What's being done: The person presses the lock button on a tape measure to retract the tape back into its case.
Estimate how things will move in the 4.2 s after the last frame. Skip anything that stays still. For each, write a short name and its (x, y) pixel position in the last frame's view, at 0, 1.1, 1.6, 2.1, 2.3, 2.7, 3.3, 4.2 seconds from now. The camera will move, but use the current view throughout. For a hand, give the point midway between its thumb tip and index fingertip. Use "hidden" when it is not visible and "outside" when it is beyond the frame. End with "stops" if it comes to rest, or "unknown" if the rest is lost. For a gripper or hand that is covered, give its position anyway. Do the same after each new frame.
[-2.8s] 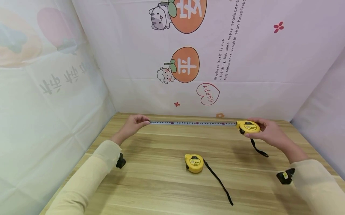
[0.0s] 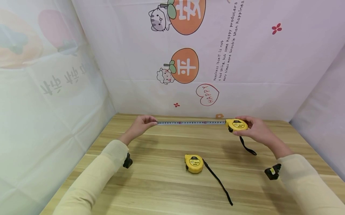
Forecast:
yellow tape measure with black strap: (237, 125) (234, 125) (231, 125) (229, 125) (228, 125) (226, 126) (224, 126) (221, 127)
left hand: (161, 123) (163, 123) (164, 123) (166, 124) (166, 123) (167, 124) (169, 124) (172, 125)
right hand: (238, 125) (235, 125) (232, 125) (230, 125) (229, 126) (227, 126) (225, 126) (222, 127)

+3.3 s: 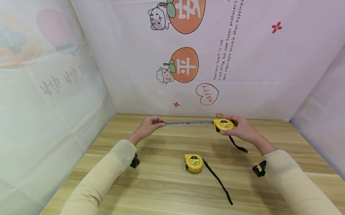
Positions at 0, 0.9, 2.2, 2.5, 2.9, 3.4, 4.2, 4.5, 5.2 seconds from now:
yellow tape measure with black strap: (224, 125) (221, 126) (217, 127) (216, 127) (214, 128) (211, 129) (209, 129) stops
left hand: (169, 124) (172, 125) (177, 126) (179, 127) (180, 127) (182, 128) (184, 128) (185, 128) (187, 128)
right hand: (225, 125) (222, 126) (218, 127) (216, 127) (215, 128) (212, 128) (209, 129) stops

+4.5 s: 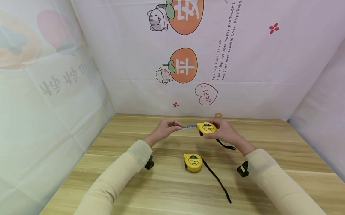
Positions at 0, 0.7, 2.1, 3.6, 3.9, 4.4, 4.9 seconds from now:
yellow tape measure with black strap: (207, 129) (206, 130) (203, 130) (201, 131) stops
left hand: (185, 128) (186, 128) (190, 127) (195, 127) stops
right hand: (207, 129) (207, 130) (204, 131) (201, 131) stops

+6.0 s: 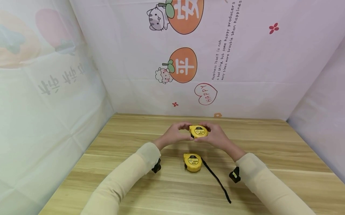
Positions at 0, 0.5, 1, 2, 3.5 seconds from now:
yellow tape measure with black strap: (198, 132) (197, 133) (195, 135) (194, 140) (193, 142)
left hand: (197, 133) (195, 134) (194, 135) (193, 140) (192, 141)
right hand: (199, 133) (199, 135) (198, 136) (196, 141) (196, 142)

